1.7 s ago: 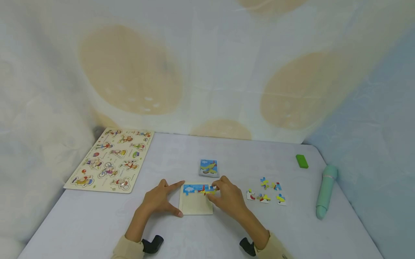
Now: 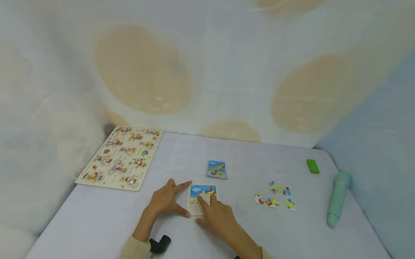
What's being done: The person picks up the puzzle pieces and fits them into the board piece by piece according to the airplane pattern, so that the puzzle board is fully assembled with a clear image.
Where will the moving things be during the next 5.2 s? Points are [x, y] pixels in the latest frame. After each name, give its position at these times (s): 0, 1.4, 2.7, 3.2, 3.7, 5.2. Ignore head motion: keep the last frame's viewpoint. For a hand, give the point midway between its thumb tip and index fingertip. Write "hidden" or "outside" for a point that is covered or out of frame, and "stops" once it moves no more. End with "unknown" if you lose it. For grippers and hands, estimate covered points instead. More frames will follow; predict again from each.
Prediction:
yellow and blue fuselage puzzle piece: [274, 186] [274, 186] [274, 186] [274, 186] [277, 186] [257, 188]
right hand: [197, 208] [215, 196] [274, 187] [274, 187] [275, 187] [255, 190]

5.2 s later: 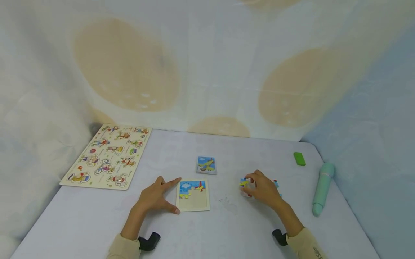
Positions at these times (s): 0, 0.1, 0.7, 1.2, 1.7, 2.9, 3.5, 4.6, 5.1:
yellow and blue fuselage puzzle piece: [245, 183] [241, 183] [223, 190] [212, 192] [199, 193] [193, 195] stops
right hand: [244, 184] [240, 185] [222, 192] [211, 195] [198, 196] [194, 203] [193, 203] [240, 186] [264, 184]

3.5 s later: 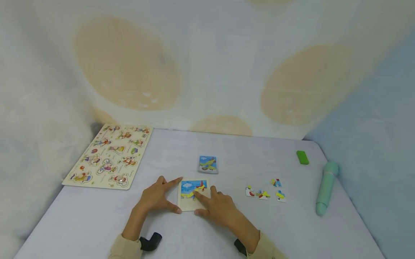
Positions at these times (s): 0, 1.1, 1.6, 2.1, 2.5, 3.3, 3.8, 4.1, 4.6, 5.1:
blue, red and yellow puzzle piece: [276, 183] [276, 183] [276, 183] [278, 183] [278, 184] [278, 183] [275, 181] [259, 181] [240, 185] [225, 189]
right hand: [195, 203] [242, 186] [266, 183] [277, 183] [278, 183] [277, 184] [271, 181] [255, 181] [236, 186] [222, 189]

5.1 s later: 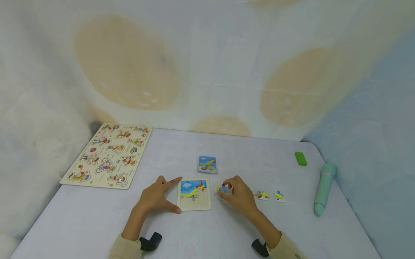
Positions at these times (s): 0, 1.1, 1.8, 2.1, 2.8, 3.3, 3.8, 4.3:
blue, red and yellow puzzle piece: [224, 189] [203, 192] stops
right hand: [221, 189] [202, 193] [199, 204] [199, 204] [224, 198] [247, 192] stops

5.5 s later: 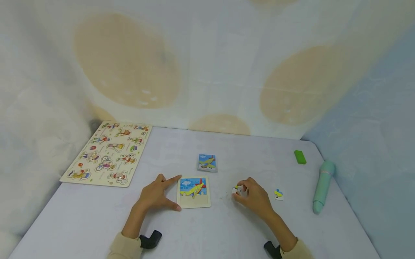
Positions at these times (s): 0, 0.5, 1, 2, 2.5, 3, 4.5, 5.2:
white and red puzzle piece: [237, 190] [224, 192] [206, 191] [186, 199] stops
right hand: [236, 191] [222, 193] [205, 194] [186, 200] [186, 209] [185, 212] [255, 194] [264, 195]

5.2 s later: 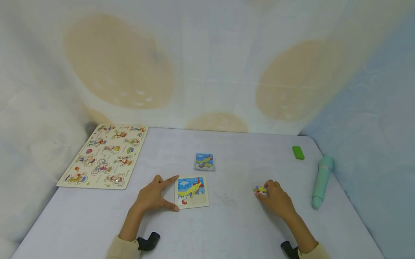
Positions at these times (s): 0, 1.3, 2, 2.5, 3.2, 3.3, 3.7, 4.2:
white, yellow and red puzzle piece: [261, 191] [259, 190] [244, 191] [229, 192] [211, 194] [207, 195] [193, 197] [190, 199]
right hand: [262, 192] [259, 191] [244, 193] [229, 194] [210, 196] [207, 197] [195, 201] [193, 201]

